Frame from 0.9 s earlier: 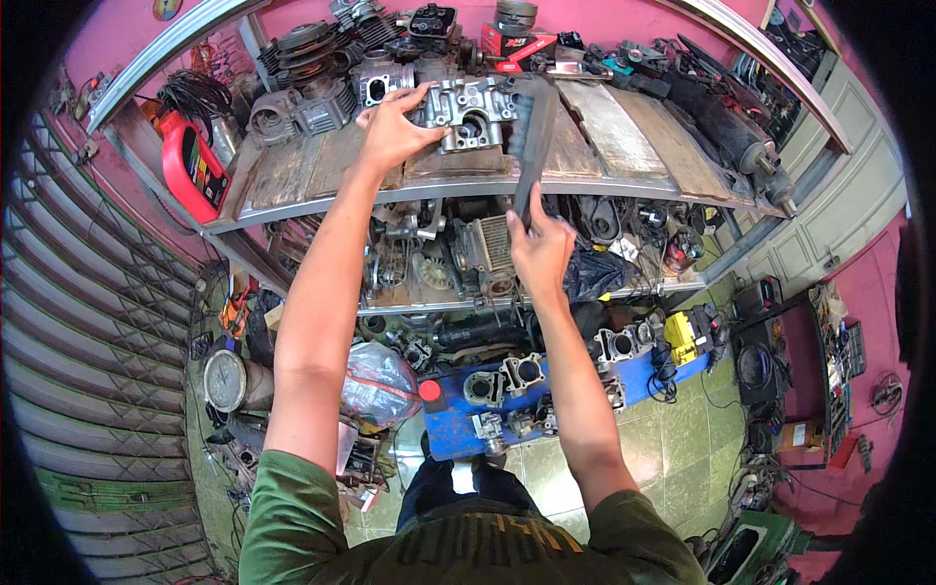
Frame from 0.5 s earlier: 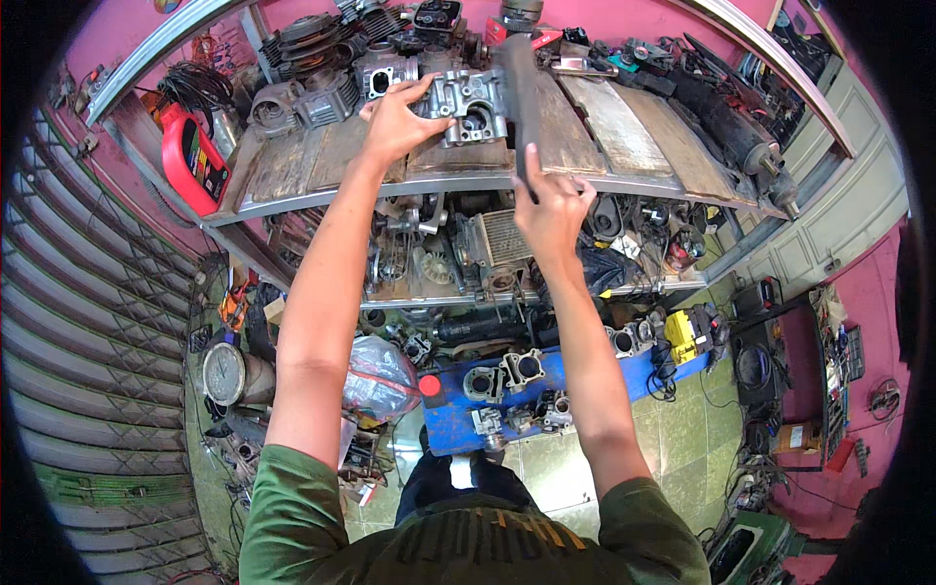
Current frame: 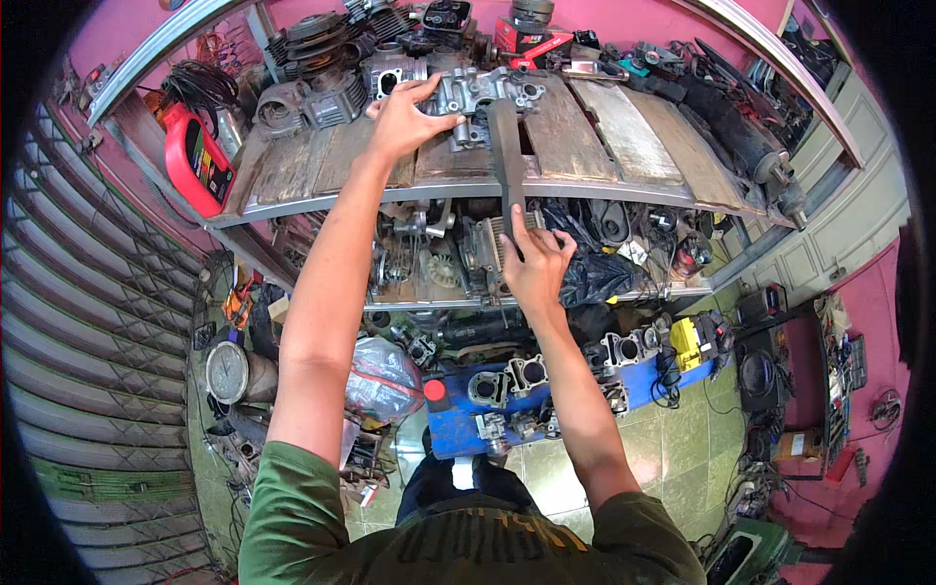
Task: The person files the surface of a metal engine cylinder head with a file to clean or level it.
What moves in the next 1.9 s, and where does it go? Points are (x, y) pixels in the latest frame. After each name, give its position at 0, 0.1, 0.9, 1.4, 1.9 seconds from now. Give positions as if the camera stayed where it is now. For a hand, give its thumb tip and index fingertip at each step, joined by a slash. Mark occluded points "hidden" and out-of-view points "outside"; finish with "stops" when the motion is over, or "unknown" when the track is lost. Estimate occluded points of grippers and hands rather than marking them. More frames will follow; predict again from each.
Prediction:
silver metal cylinder head: (480, 105) (481, 104) (479, 111) (484, 119) (475, 128)
long dark brush-like filing tool: (509, 168) (498, 191) (544, 166) (524, 126) (509, 128)
left hand: (463, 126)/(437, 74) (460, 123)/(433, 74) (461, 130)/(441, 75) (458, 143)/(454, 90) (447, 163)/(453, 112)
right hand: (507, 241)/(515, 206) (499, 258)/(505, 225) (538, 243)/(549, 211) (527, 197)/(535, 162) (515, 194)/(523, 158)

